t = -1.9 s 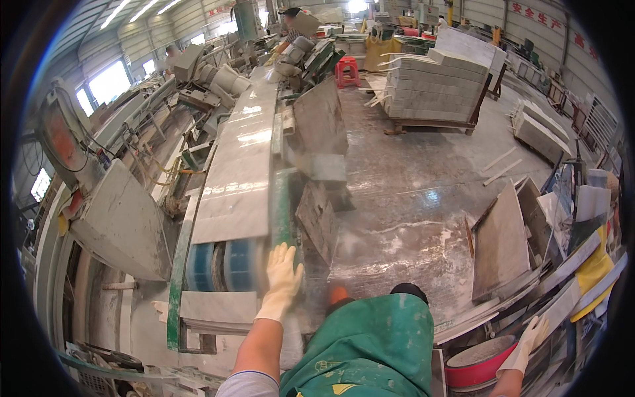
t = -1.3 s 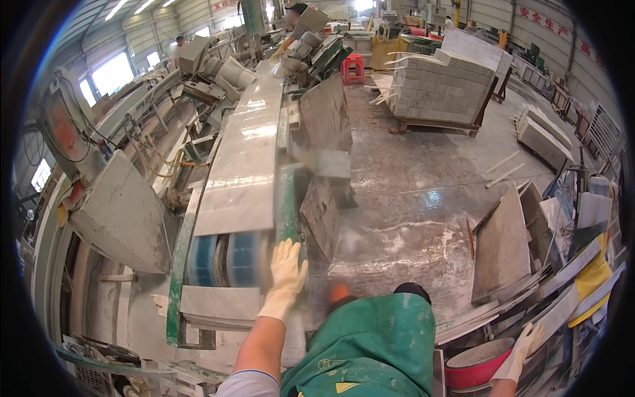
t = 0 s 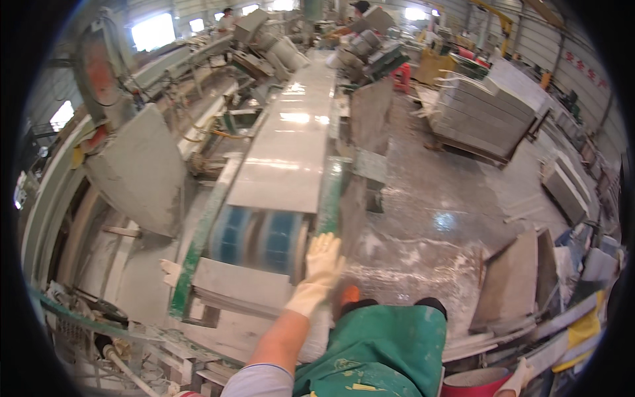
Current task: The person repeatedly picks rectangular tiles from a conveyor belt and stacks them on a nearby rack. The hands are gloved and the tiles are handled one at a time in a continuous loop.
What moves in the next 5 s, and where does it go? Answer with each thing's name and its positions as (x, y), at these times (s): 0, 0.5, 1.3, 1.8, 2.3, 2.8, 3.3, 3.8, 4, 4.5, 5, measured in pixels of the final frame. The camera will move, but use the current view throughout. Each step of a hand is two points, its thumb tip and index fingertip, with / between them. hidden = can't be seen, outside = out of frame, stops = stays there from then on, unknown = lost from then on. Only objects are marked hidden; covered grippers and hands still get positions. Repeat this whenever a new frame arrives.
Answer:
pale rectangular marble tile: (544, 357) (539, 361) (363, 221) (266, 218) (269, 214) (269, 213) (281, 205) stops
left hand: (342, 257)/(338, 239) (341, 255)/(337, 239) (365, 228)/(363, 223) (261, 224)/(258, 221) (265, 219)/(263, 217) (269, 215)/(266, 215) (254, 222)/(256, 233) (345, 258)/(348, 239) (339, 259)/(343, 240) (333, 257)/(337, 242) unknown
right hand: (522, 360)/(526, 366) (518, 365)/(531, 367) (390, 270)/(382, 231) (417, 245)/(419, 218) (492, 294)/(499, 280) (492, 308)/(499, 295) (504, 330)/(511, 318) (534, 354)/(540, 355) stops

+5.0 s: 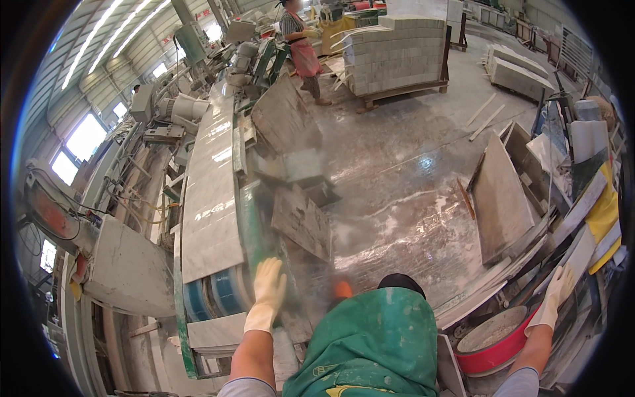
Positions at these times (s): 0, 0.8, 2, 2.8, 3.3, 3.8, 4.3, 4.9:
pale rectangular marble tile: (577, 258) (577, 258) (577, 258) (577, 258) (564, 285) (559, 291) (572, 272) (286, 239)
right hand: (560, 268)/(569, 264) (552, 275)/(561, 270) (540, 284)/(551, 278) (531, 292)/(547, 284) (533, 292)/(557, 287) (531, 302)/(552, 296) (560, 278)/(564, 273) (344, 270)/(341, 228)

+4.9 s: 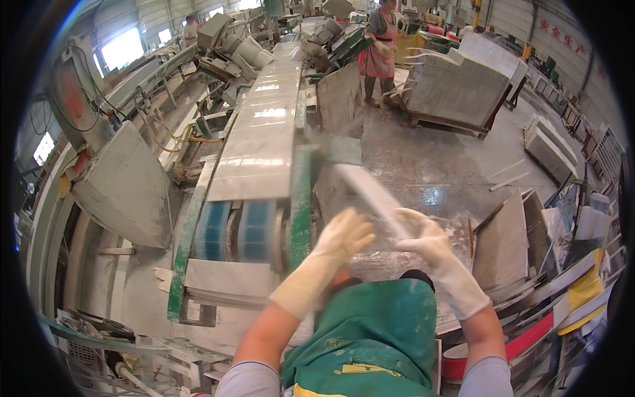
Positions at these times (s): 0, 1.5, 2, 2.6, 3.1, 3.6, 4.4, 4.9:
pale rectangular marble tile: (375, 199) (246, 209) (246, 207) (245, 206) (255, 194) stops
left hand: (349, 212)/(353, 210) (242, 218)/(235, 215) (240, 212)/(237, 214) (228, 217)/(231, 218) (312, 241)/(311, 222) (305, 243)/(306, 224) stops
right hand: (398, 247)/(400, 211) (467, 267)/(472, 253) (473, 285)/(478, 272) (507, 307)/(515, 296) (537, 326)/(540, 329) (540, 324)/(546, 325) (533, 324)/(541, 324) (531, 325)/(539, 325)

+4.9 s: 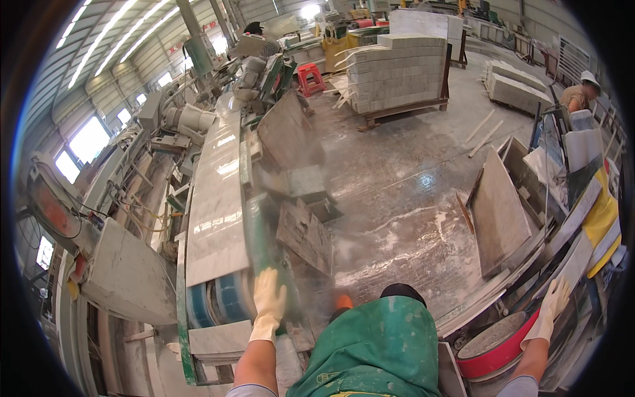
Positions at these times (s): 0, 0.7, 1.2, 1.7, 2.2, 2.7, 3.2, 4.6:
pale rectangular marble tile: (573, 264) (573, 264) (573, 264) (573, 264) (573, 264) (573, 264) (560, 288) (262, 263)
right hand: (555, 282)/(565, 277) (552, 286)/(562, 280) (549, 289)/(560, 283) (546, 292)/(558, 285) (543, 297)/(555, 289) (539, 301)/(551, 293) (540, 292)/(557, 285) (330, 287)/(308, 254)

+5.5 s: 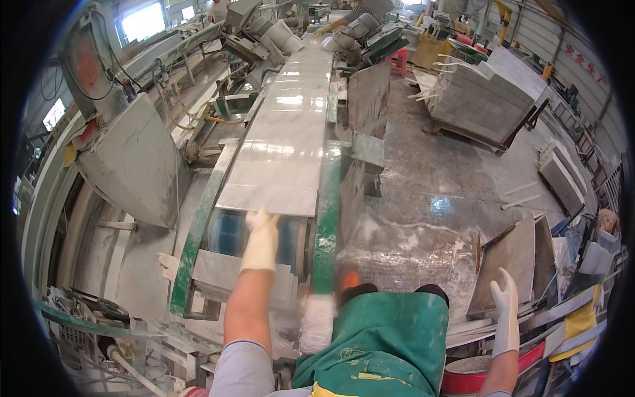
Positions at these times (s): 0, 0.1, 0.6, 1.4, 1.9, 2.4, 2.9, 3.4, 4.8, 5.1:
pale rectangular marble tile: (266, 200) (266, 200) (268, 200) (267, 196) (280, 185) stops
left hand: (264, 205)/(259, 202) (265, 206)/(259, 202) (266, 201)/(260, 201) (257, 204)/(259, 210) (276, 214)/(266, 204) (329, 241)/(330, 223) (330, 241)/(331, 224) (331, 241)/(332, 223) (336, 241)/(336, 224) (337, 241)/(336, 224)

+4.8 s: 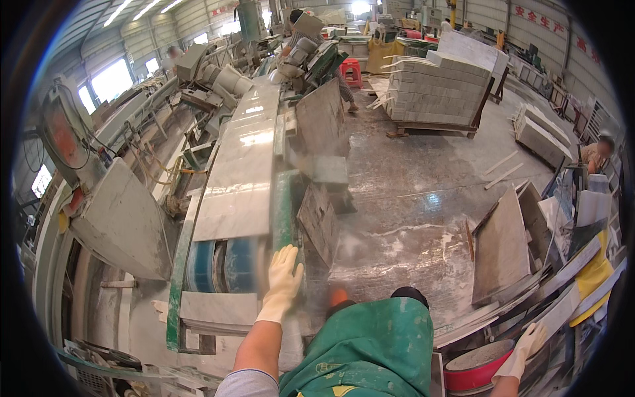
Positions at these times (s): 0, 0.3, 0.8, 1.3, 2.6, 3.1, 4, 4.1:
pale rectangular marble tile: (559, 313) (559, 313) (559, 313) (559, 313) (553, 318) (561, 309) (230, 238) (228, 239)

